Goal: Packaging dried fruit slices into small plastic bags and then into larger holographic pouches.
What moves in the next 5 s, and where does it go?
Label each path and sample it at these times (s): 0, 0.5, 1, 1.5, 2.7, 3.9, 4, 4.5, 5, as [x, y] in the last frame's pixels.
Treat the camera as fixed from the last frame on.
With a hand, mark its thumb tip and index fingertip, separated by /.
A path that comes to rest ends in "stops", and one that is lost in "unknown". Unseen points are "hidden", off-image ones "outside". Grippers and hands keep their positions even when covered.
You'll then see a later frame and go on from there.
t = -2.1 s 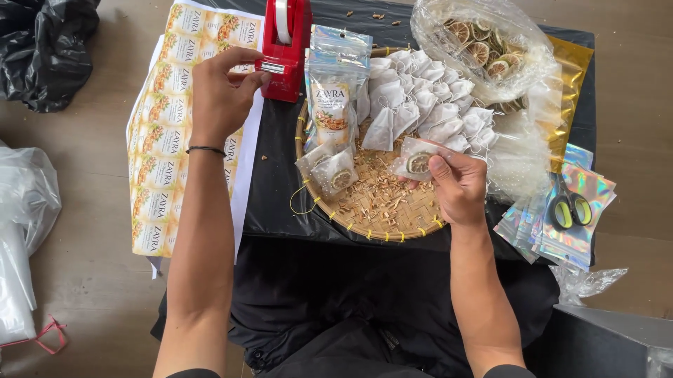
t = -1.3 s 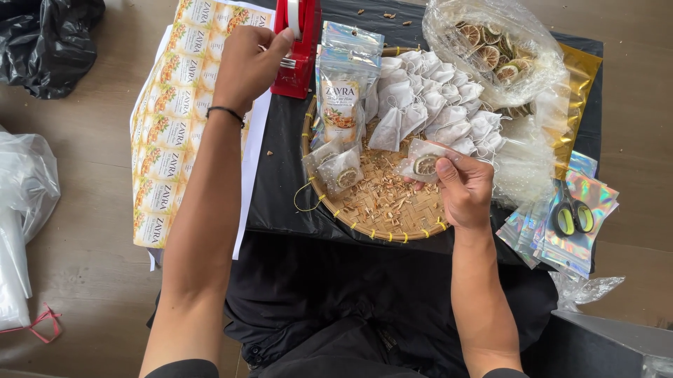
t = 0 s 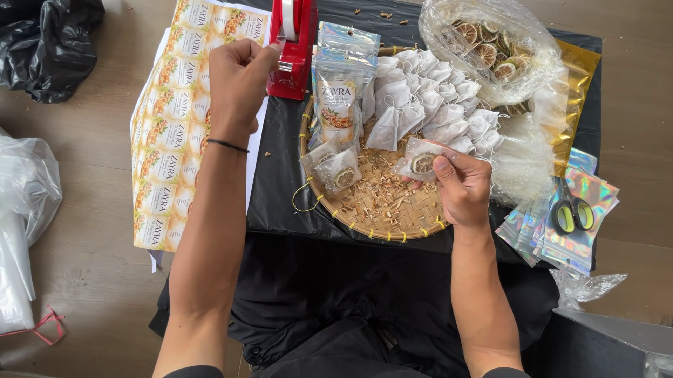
small clear bag with dried citrus slice and tea bag: [423, 161] [423, 160] [424, 159] [424, 159] [422, 159] [427, 158] [429, 162] [434, 152] [430, 152]
piece of clear adhesive tape: [281, 40] [279, 50] [279, 66] [281, 69] [279, 70] [407, 116] [428, 131] hidden hidden
left hand: [274, 46]/[270, 74] [272, 62]/[269, 92] [277, 73]/[270, 97] [280, 74]/[272, 99] [278, 76]/[275, 98] [405, 128]/[385, 140] [426, 144]/[403, 150] [435, 157]/[412, 164] [425, 153]/[405, 160]

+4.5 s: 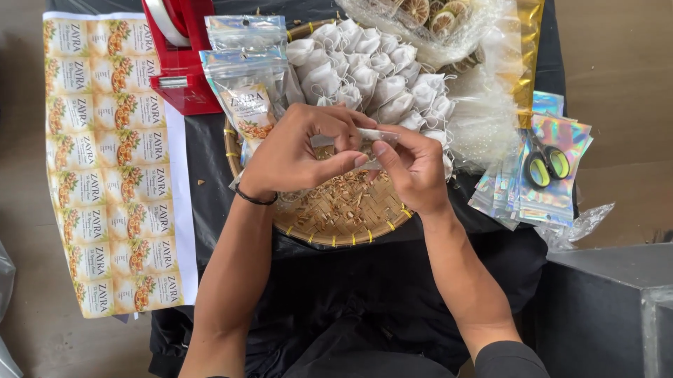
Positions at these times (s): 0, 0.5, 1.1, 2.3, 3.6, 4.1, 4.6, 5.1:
left hand: [365, 158]/[344, 170] [357, 152]/[337, 165] [354, 155]/[333, 166] [355, 156]/[335, 165] [349, 150]/[338, 158] stops
right hand: [376, 143]/[363, 131] [376, 141]/[368, 128] [373, 139]/[367, 130] [366, 141]/[364, 146] [371, 146]/[372, 151] [367, 148]/[369, 141] [367, 146]/[365, 147] [373, 148]/[371, 153]

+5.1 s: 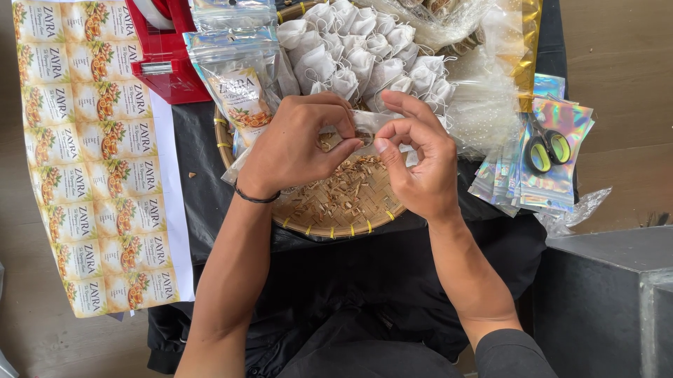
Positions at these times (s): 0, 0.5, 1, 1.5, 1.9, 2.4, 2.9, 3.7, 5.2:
left hand: [352, 143]/[345, 148] [354, 140]/[342, 149] [349, 140]/[340, 149] [351, 138]/[342, 149] [352, 139]/[343, 147] [350, 140]/[341, 146] [347, 135]/[338, 141] [342, 129]/[338, 137] [346, 133]/[344, 130]
right hand: [378, 137]/[375, 142] [389, 133]/[385, 139] [380, 132]/[389, 137] [378, 129]/[385, 134] [379, 130]/[386, 132] [378, 132]/[383, 133] [376, 129]/[379, 130] [375, 129]/[379, 129] [379, 140]/[381, 136]

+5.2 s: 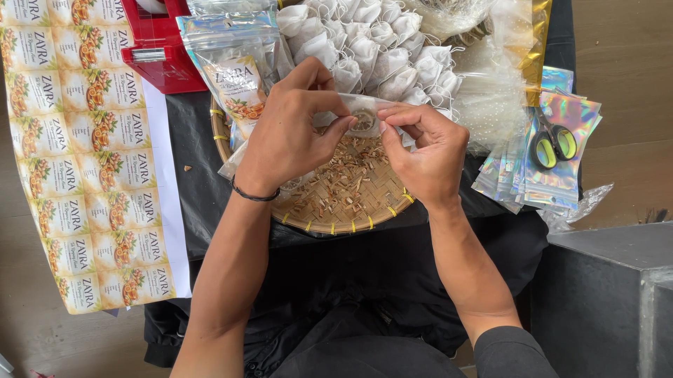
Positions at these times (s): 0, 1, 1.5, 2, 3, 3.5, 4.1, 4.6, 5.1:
left hand: [349, 124]/[347, 120] [344, 115]/[346, 112] [345, 116]/[349, 114] [343, 117]/[350, 108] [343, 125]/[345, 122] [340, 127]/[343, 126] [341, 127]/[339, 132] [340, 126]/[336, 134] [336, 129]/[335, 136]

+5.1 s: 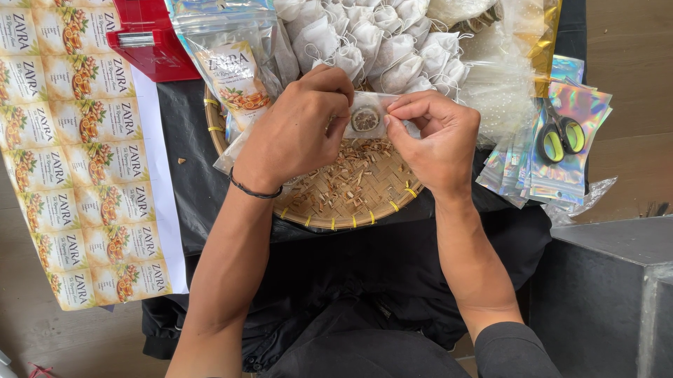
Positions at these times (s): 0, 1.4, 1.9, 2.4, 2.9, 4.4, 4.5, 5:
small clear bag with dried citrus slice and tea bag: [366, 117] [365, 120] [365, 120] [372, 122] [378, 118] [387, 121] [385, 122] [375, 131]
left hand: [339, 120]/[337, 127] [342, 118]/[336, 129] [343, 120]/[337, 130] [350, 125]/[346, 122] [355, 119]/[349, 120] [357, 116]/[358, 105] [357, 117]/[358, 105] [369, 121]/[354, 121]
right hand: [388, 125]/[394, 120] [385, 122]/[397, 124] [387, 122]/[407, 110] [396, 123]/[416, 96] [405, 122]/[427, 94] [418, 127]/[442, 96] [416, 126]/[440, 97] [404, 134]/[426, 104]

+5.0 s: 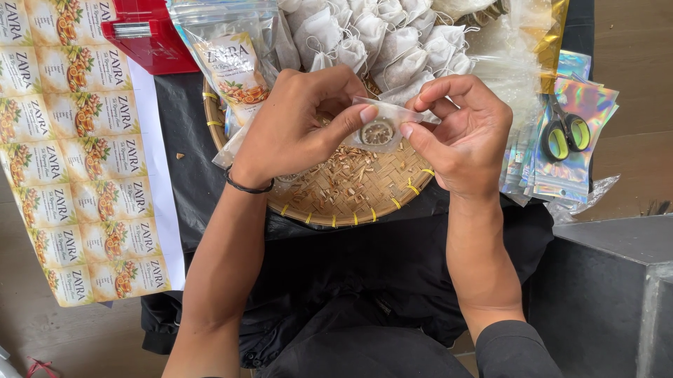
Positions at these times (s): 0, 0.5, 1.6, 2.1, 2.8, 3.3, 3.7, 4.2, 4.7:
small clear bag with dried citrus slice and tea bag: [379, 126] [377, 126] [381, 119] [380, 119] [382, 123] [383, 125] [383, 125] [381, 120] [382, 113]
left hand: [372, 115]/[357, 115] [368, 113]/[350, 117] [363, 114]/[357, 115] [357, 109]/[353, 116] [369, 121]/[356, 123] [365, 125]/[352, 129] [366, 121]/[357, 122] [364, 117]/[358, 115] [359, 104]/[352, 112]
right hand: [407, 129]/[430, 98] [417, 126]/[427, 96] [411, 111]/[409, 105] [406, 118]/[404, 97] [406, 111]/[402, 109] [385, 131]/[390, 110] [409, 115]/[403, 108] [415, 118]/[413, 107] [421, 108]/[417, 97]

